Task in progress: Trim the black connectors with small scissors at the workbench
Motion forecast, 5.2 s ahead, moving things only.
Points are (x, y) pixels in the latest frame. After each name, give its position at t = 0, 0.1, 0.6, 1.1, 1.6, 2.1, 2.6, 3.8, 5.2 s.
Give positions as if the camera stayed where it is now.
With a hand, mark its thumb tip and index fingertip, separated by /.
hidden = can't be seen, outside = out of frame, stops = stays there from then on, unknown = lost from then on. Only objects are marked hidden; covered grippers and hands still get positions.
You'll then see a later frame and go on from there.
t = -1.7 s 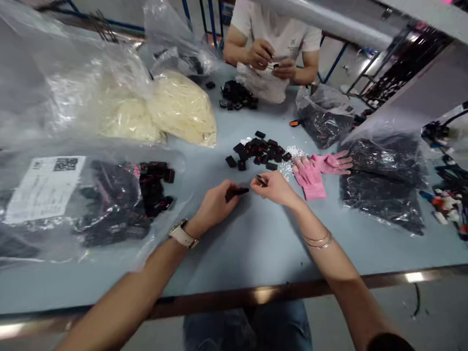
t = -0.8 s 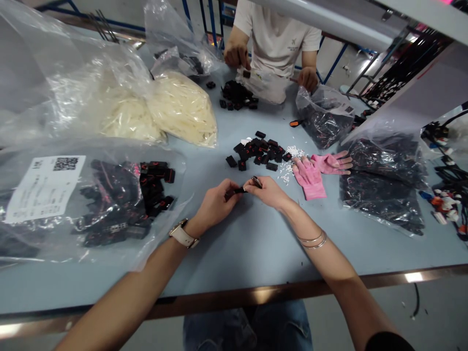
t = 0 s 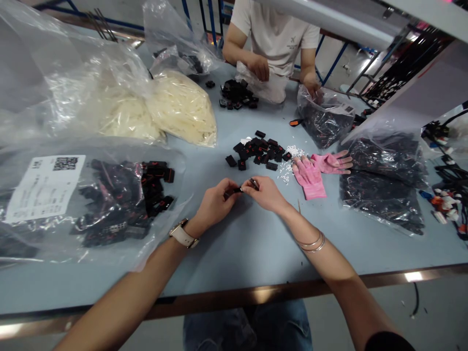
small scissors: (254, 183) (254, 182) (257, 182) (249, 191) (247, 196) (246, 195) (247, 192) (256, 184) (258, 185)

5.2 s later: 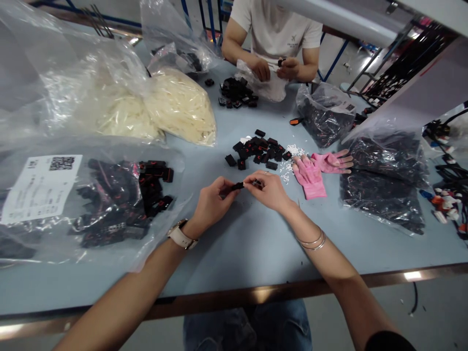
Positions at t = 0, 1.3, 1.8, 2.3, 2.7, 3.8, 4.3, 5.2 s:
small scissors: (257, 184) (245, 197) (261, 180) (256, 183) (254, 184) (244, 196) (264, 186) (257, 189)
right hand: (245, 183)/(242, 185) (247, 193)/(244, 194) (246, 180)/(243, 179) (248, 183)/(239, 175) (248, 186)/(238, 173) (243, 193)/(235, 182) (267, 173)/(250, 180) (258, 178)/(249, 188)

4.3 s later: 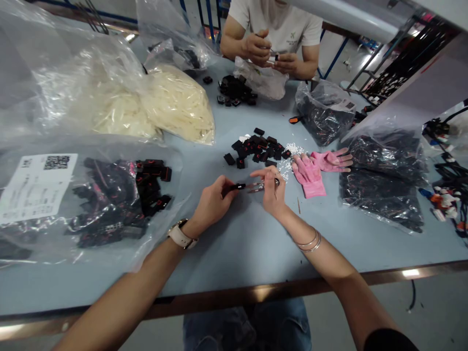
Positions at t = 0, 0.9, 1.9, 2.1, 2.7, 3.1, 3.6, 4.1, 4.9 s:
black connector: (237, 186) (236, 188) (236, 187) (236, 187) (237, 187) (237, 187) (236, 187) (228, 174) (144, 156)
left hand: (236, 190)/(232, 190) (236, 191)/(232, 191) (237, 190)/(232, 192) (237, 192)/(233, 192) (237, 191)/(232, 191) (236, 191)/(232, 191) (237, 191)/(233, 192) (228, 176)/(225, 175) (153, 161)/(148, 162)
right hand: (266, 172)/(249, 179) (258, 177)/(248, 187) (258, 174)/(250, 185) (257, 174)/(249, 186) (258, 175)/(250, 186) (259, 174)/(250, 185) (253, 175)/(248, 186) (273, 166)/(260, 179) (273, 164)/(262, 176)

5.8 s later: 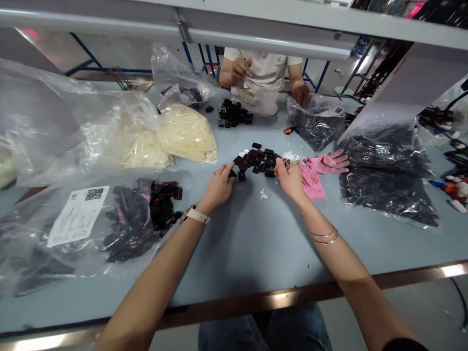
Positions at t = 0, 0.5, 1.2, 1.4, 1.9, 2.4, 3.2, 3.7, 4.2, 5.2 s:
small scissors: (282, 166) (273, 195) (269, 200) (271, 197) (271, 199) (263, 208) (266, 207) (264, 207) (264, 206) (258, 212)
black connector: (231, 173) (232, 195) (244, 208) (245, 206) (246, 207) (245, 207) stops
left hand: (231, 177)/(234, 165) (236, 199)/(234, 195) (247, 210)/(248, 207) (247, 209)/(249, 207) (248, 210)/(250, 207) (247, 210)/(249, 207) stops
right hand: (277, 157)/(276, 174) (267, 200)/(268, 200) (266, 201)/(264, 200) (268, 202)/(266, 201) (265, 201)/(258, 199) (257, 210)/(250, 207) (258, 207)/(252, 200) (255, 208)/(248, 205) (260, 206)/(249, 205) (256, 210)/(248, 208)

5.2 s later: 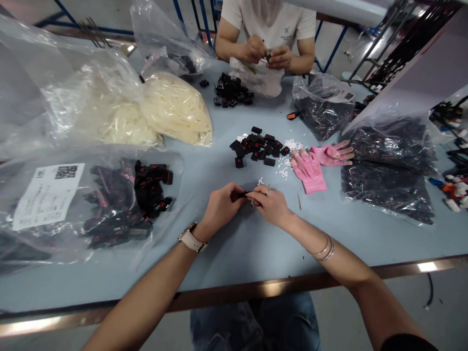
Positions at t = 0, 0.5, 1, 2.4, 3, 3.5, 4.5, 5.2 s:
small scissors: (255, 202) (272, 203) (265, 200) (265, 199) (263, 198) (265, 196) (281, 175) (271, 183)
left hand: (244, 197)/(242, 196) (246, 198)/(242, 197) (245, 198)/(243, 198) (246, 198)/(243, 198) (244, 198)/(242, 198) (245, 198)/(242, 197) (235, 185)/(233, 182) (239, 192)/(241, 188)
right hand: (253, 200)/(245, 197) (267, 198)/(255, 194) (259, 195)/(255, 200) (261, 191)/(259, 199) (257, 190)/(256, 200) (261, 186)/(260, 196) (280, 172)/(271, 163) (273, 180)/(260, 177)

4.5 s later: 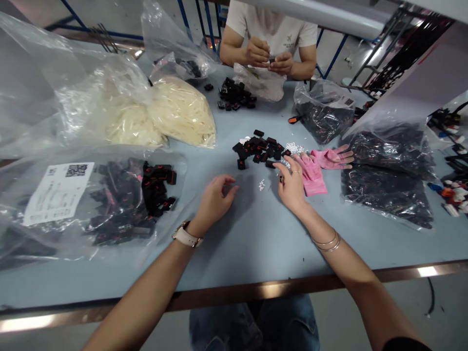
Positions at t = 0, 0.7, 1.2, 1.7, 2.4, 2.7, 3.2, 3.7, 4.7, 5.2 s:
small scissors: (282, 177) (272, 185) (268, 190) (274, 189) (267, 186) (269, 188) (275, 182) (271, 183) (259, 195) (257, 199)
black connector: (271, 165) (266, 171) (261, 174) (245, 192) (247, 196) (247, 196) (247, 196) (247, 195) (243, 195) (243, 197)
left hand: (237, 187)/(234, 183) (241, 193)/(242, 190) (241, 193)/(243, 189) (242, 196)/(244, 192) (244, 199)/(244, 197) stops
right hand: (281, 175)/(272, 165) (274, 182)/(261, 179) (271, 187)/(258, 181) (274, 189)/(262, 179) (269, 188)/(261, 185) (264, 188)/(262, 185) (273, 183)/(267, 181) (270, 183)/(264, 182) (260, 195)/(251, 194) (258, 196)/(253, 199)

